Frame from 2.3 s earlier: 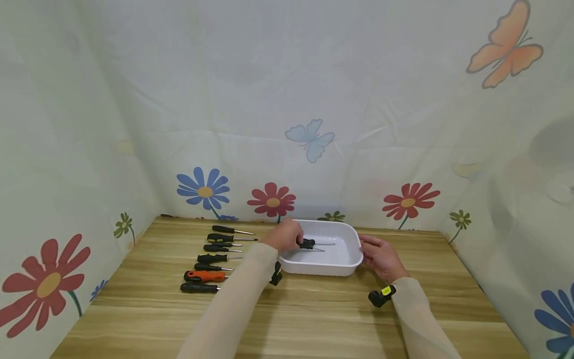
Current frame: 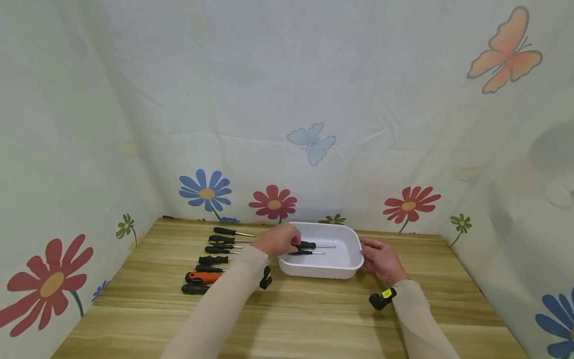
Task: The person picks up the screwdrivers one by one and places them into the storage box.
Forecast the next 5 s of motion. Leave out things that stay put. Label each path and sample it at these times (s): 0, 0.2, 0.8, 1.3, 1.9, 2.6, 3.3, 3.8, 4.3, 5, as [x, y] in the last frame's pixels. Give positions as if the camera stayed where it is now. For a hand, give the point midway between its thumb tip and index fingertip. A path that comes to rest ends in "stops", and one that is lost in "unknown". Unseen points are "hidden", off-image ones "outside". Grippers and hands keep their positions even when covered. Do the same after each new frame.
long black screwdriver: [197, 289] [197, 289] [197, 289] [197, 289] [197, 289] [197, 289] [197, 289] [197, 289] [214, 288] [214, 288]
left hand: [293, 247] [291, 245] [280, 245] [270, 250] [256, 260] [231, 274] [208, 282] [199, 283] [195, 286] [197, 292]

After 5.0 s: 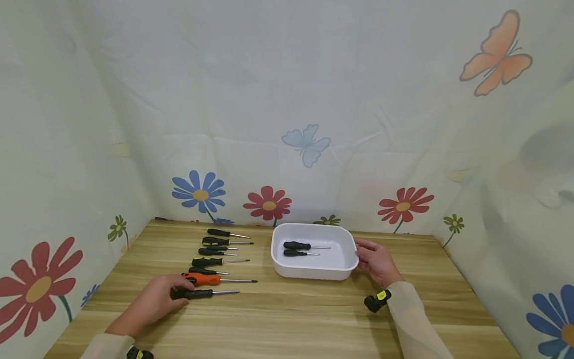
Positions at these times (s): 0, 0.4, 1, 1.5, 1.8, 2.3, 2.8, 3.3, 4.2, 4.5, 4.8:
long black screwdriver: [205, 293] [205, 294] [208, 291] [211, 287] [217, 282] [226, 273] [237, 265] [248, 254] [268, 243] [275, 242] [282, 241]
left hand: [190, 294] [190, 295] [193, 288] [196, 283] [201, 279] [211, 271] [220, 263] [233, 253] [254, 240] [260, 239] [267, 238]

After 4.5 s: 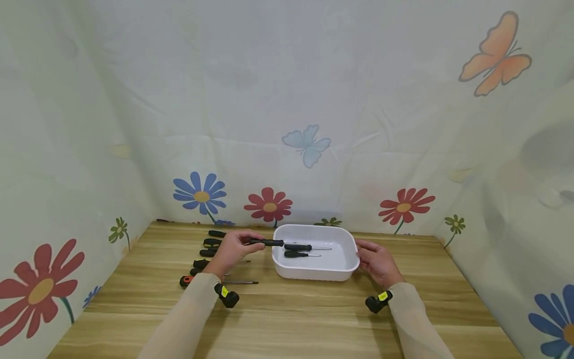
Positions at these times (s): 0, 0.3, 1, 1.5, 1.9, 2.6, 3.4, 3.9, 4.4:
long black screwdriver: [275, 242] [282, 242] [296, 242] [301, 248] [305, 250] [306, 256] stops
left hand: [261, 240] [268, 239] [281, 240] [290, 243] [294, 245] [291, 254] [289, 257] stops

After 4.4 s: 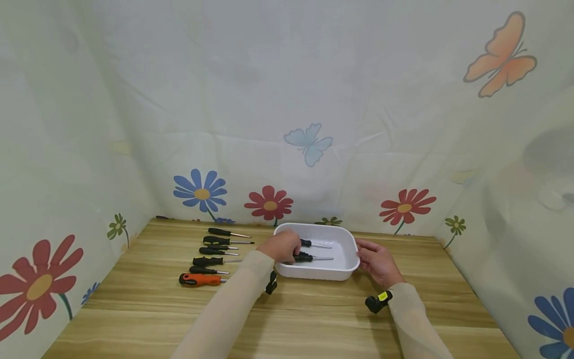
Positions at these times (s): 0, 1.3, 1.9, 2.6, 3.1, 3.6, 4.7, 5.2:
left hand: [289, 258] [286, 246] [272, 248] [250, 259] [234, 267] [217, 274] [194, 277] [194, 277]

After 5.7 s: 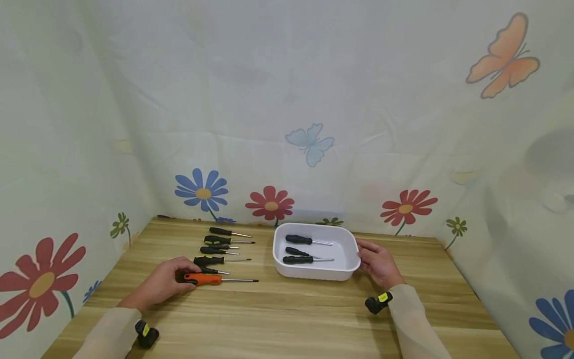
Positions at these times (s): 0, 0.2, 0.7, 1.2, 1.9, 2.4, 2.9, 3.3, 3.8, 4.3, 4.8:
orange-handled screwdriver: [219, 279] [219, 280] [218, 275] [221, 270] [240, 250] [263, 245] [276, 245] [286, 245] [298, 249] [307, 255] [311, 258]
left hand: [197, 276] [196, 276] [196, 271] [199, 265] [216, 247] [238, 242] [253, 242] [263, 242] [274, 244] [286, 247] [292, 250]

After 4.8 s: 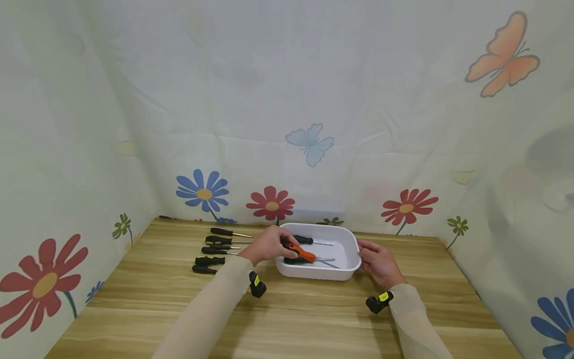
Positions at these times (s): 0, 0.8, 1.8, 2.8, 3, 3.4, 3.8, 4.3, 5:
left hand: [293, 250] [293, 261] [292, 259] [287, 252] [284, 250] [275, 253] [263, 260] [242, 264] [216, 264]

